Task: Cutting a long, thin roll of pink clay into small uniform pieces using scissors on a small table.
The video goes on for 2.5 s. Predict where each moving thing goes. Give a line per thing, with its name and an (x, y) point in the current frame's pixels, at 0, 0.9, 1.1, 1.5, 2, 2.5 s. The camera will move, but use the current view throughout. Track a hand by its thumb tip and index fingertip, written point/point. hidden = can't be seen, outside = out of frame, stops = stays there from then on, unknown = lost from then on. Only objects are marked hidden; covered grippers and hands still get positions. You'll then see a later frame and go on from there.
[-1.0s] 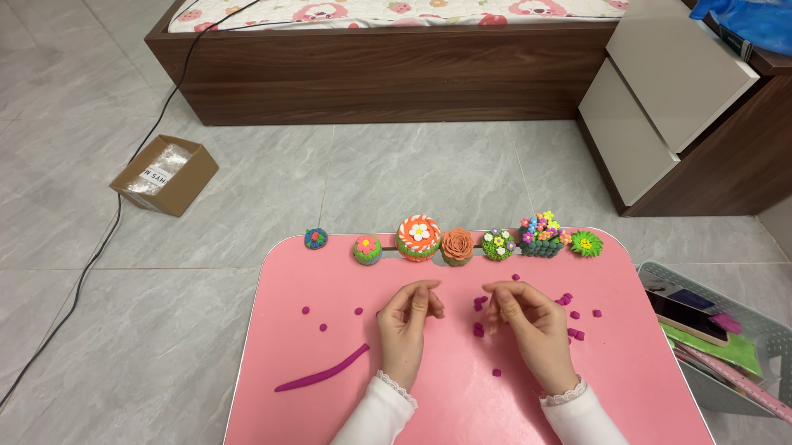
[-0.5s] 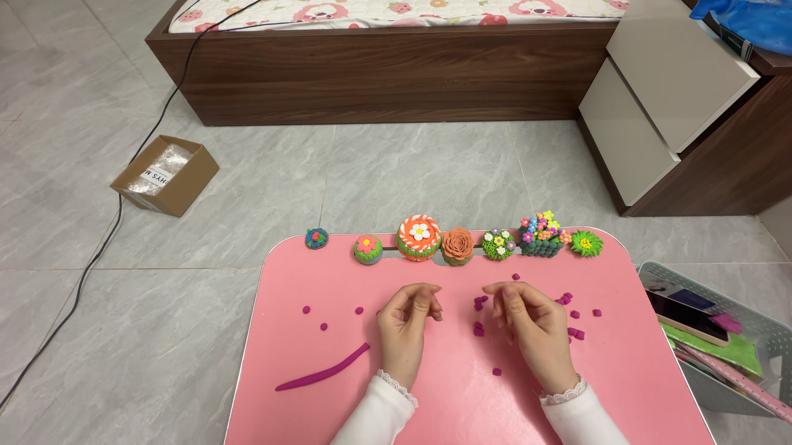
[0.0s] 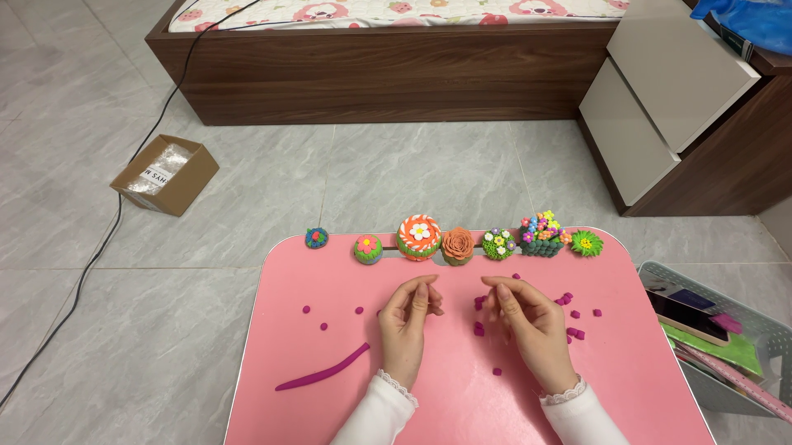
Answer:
small magenta clay ball: hidden hidden (444, 295) (444, 293) (440, 302) (291, 337)
small magenta clay ball: hidden hidden (496, 296) (495, 296) (487, 299) (350, 306)
left hand: (427, 291)/(438, 282) (432, 293)/(443, 288) (442, 299)/(443, 288) (443, 300)/(445, 287) (447, 310)/(441, 296) (297, 345)/(294, 327)
right hand: (500, 293)/(485, 281) (501, 295)/(484, 284) (487, 308)/(486, 292) (489, 306)/(485, 291) (480, 304)/(482, 295) (352, 314)/(351, 305)

